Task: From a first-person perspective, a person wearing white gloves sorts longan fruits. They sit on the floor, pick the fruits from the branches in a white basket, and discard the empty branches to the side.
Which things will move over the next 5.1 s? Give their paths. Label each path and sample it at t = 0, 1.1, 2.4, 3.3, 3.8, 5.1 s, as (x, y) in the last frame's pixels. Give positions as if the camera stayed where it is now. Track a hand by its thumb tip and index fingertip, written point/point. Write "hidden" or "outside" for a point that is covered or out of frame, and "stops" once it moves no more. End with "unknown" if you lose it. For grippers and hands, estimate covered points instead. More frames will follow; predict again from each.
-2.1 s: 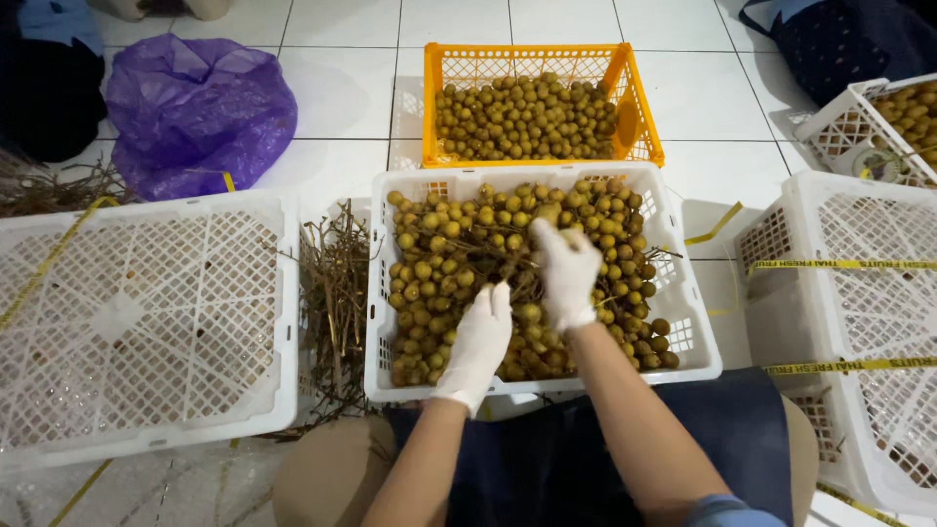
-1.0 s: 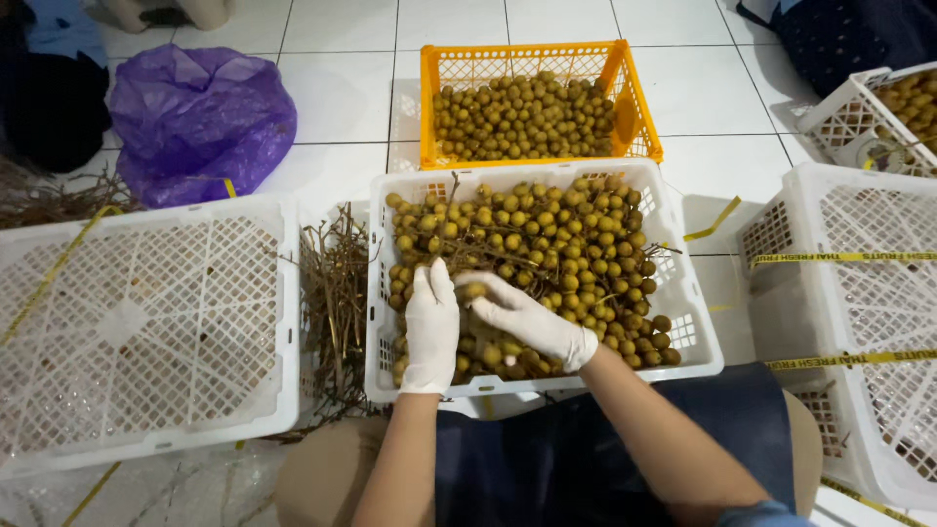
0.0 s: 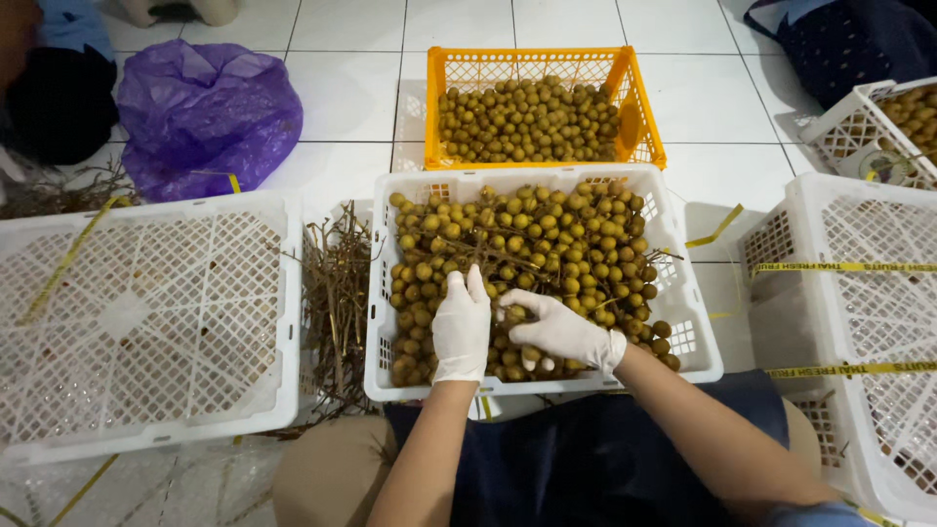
longan branch with thin stem: (490, 290) (488, 285) (448, 269) (453, 277) (355, 272) hidden
left hand: (484, 280)/(462, 285) (466, 273)/(460, 279) (428, 250)/(433, 263) (424, 249)/(438, 282) (347, 283)/(320, 274) (495, 261)/(502, 235)
right hand: (519, 345)/(498, 323) (505, 299)/(500, 281) (603, 248)/(616, 256) (479, 313)/(485, 306) (553, 91)/(562, 33) (544, 269)/(523, 253)

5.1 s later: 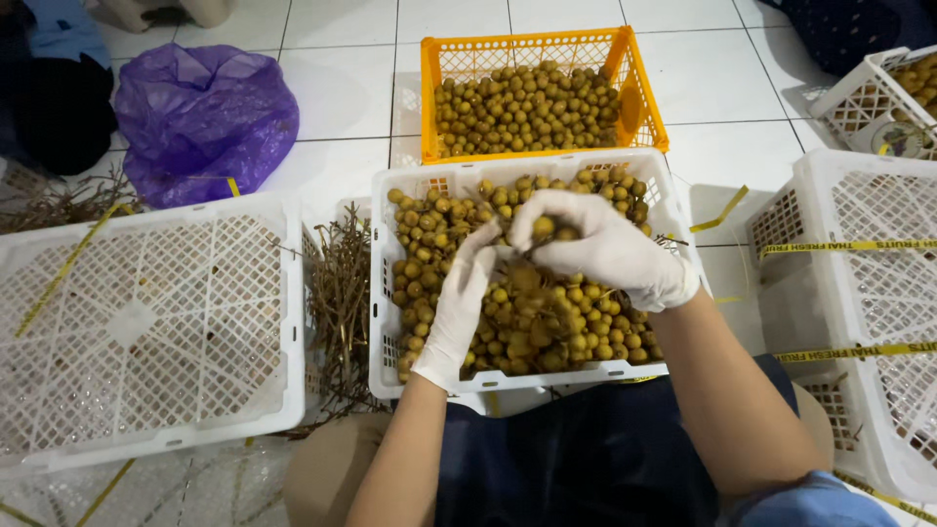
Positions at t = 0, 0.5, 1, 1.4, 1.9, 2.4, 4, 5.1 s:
longan branch with long brown stem: (530, 285) (489, 272) (431, 273) (430, 280) (452, 256) (428, 280) (408, 289) hidden
left hand: (488, 257)/(495, 229) (472, 263)/(472, 265) (407, 262)/(416, 245) (406, 271)/(399, 260) (422, 249)/(448, 280) (385, 265)/(429, 297) (358, 269)/(378, 295) (285, 303)/(333, 285)
right hand: (536, 263)/(514, 248) (546, 207)/(540, 210) (536, 93)/(548, 62) (473, 245)/(439, 249) (494, 221)/(495, 228) (581, 163)/(577, 169) (461, 297)/(441, 290) (569, 60)/(568, 56)

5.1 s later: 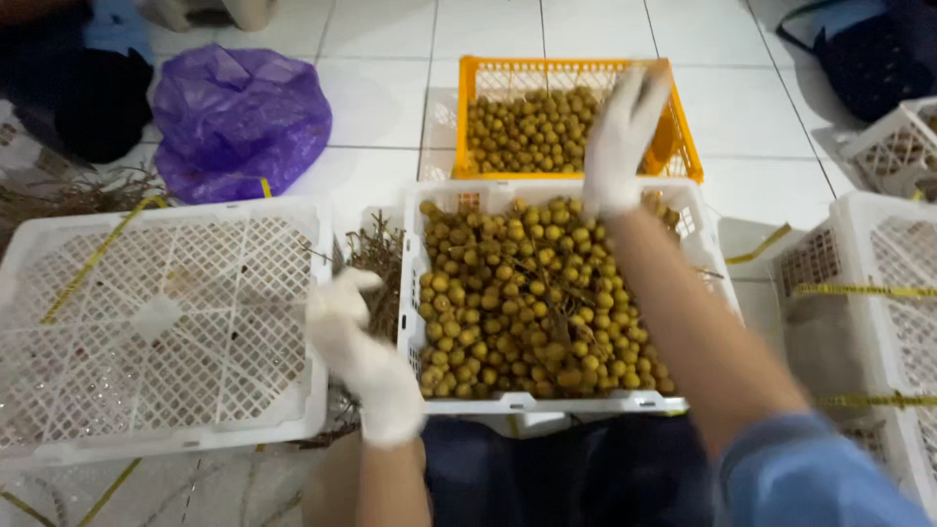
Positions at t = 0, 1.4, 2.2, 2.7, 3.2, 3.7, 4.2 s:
longan branch with pale stem: hidden (544, 261) (487, 290) (490, 311) stops
left hand: (331, 311)/(375, 295) (528, 303)/(508, 262) (443, 285)/(465, 291) (445, 286)/(470, 292) (460, 282)/(482, 283) (479, 292)/(496, 284) (483, 288)/(483, 276)
right hand: (624, 87)/(620, 82) (559, 306)/(561, 284) (530, 332)/(526, 308) (530, 318)/(511, 275) (539, 332)/(519, 281) (524, 305)/(521, 274) (530, 267)/(520, 268)

